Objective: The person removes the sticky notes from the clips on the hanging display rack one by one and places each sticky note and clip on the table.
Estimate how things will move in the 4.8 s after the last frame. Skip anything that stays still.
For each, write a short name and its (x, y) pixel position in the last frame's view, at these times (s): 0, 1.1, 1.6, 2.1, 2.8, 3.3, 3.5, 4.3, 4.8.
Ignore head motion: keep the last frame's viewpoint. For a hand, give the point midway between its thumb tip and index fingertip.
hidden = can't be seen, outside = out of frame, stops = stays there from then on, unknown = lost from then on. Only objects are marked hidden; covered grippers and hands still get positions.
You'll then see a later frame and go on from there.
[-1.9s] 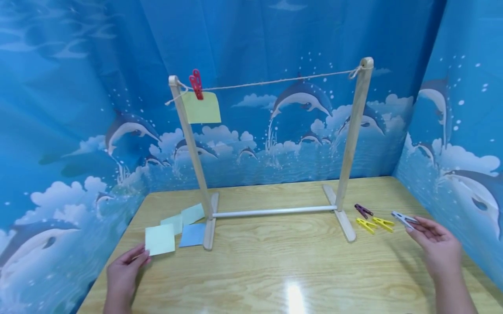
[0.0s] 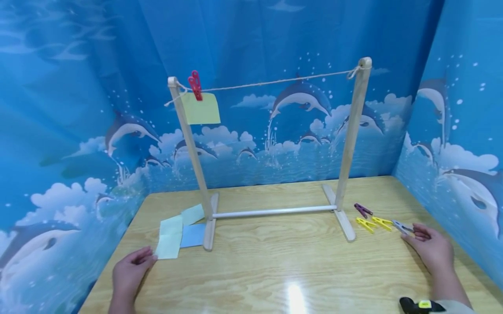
left hand: (150, 254) (156, 239) (161, 233) (172, 232) (187, 219) (195, 210) (198, 207) (208, 192) (214, 175)
right hand: (410, 229) (396, 213) (387, 211) (374, 205) (358, 199) (347, 196) (339, 194) (317, 169) (300, 155)

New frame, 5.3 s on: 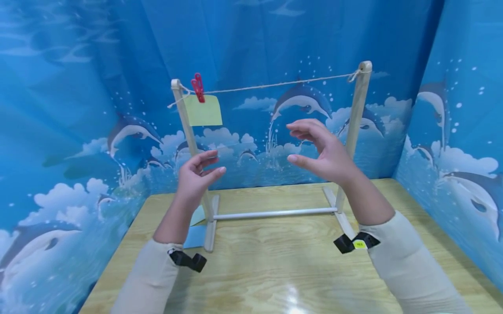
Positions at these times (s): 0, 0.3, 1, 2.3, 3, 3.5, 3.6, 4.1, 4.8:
red clothespin: (198, 88) (198, 88) (198, 88) (198, 88) (198, 88) (201, 86) (201, 87) (203, 90) (216, 82)
left hand: (220, 158) (221, 151) (223, 139) (215, 127) (210, 124) (209, 124) (208, 124) (208, 124) (209, 128)
right hand: (288, 141) (278, 130) (256, 113) (214, 91) (197, 80) (198, 82) (198, 81) (201, 82) (216, 73)

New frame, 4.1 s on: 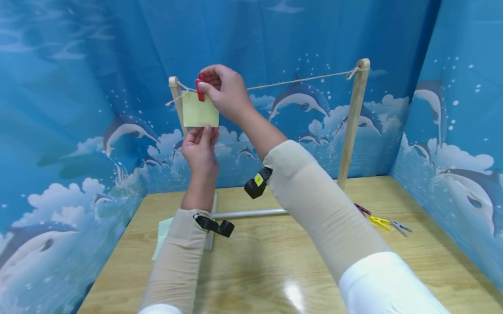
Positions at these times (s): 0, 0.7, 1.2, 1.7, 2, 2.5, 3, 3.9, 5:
yellow sticky note: (200, 109) (205, 112) (209, 114) (214, 117) (213, 120) (219, 130) (225, 145) (223, 166) (192, 190)
red clothespin: (200, 87) (213, 79) (220, 77) (232, 87) (243, 98) (258, 121) (274, 135) (302, 159) (330, 177)
left hand: (205, 123) (206, 126) (208, 129) (210, 131) (207, 133) (209, 141) (212, 151) (208, 169) (178, 194)
right hand: (199, 79) (213, 70) (221, 70) (232, 84) (242, 91) (261, 117) (279, 130) (308, 154) (337, 176)

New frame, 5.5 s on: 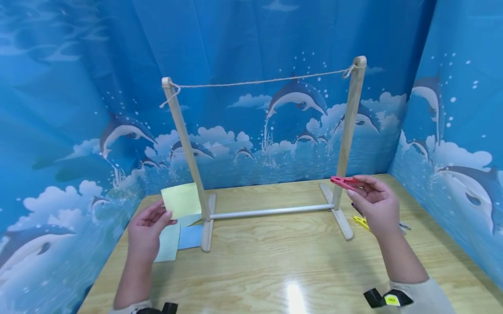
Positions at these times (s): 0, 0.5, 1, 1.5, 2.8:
yellow sticky note: (182, 201) (172, 209) (161, 215) (152, 222) (139, 236)
red clothespin: (344, 183) (357, 192) (366, 199) (378, 211) (385, 231)
left hand: (168, 204) (158, 215) (148, 222) (138, 229) (126, 244)
right hand: (351, 184) (364, 192) (373, 202) (382, 214) (389, 235)

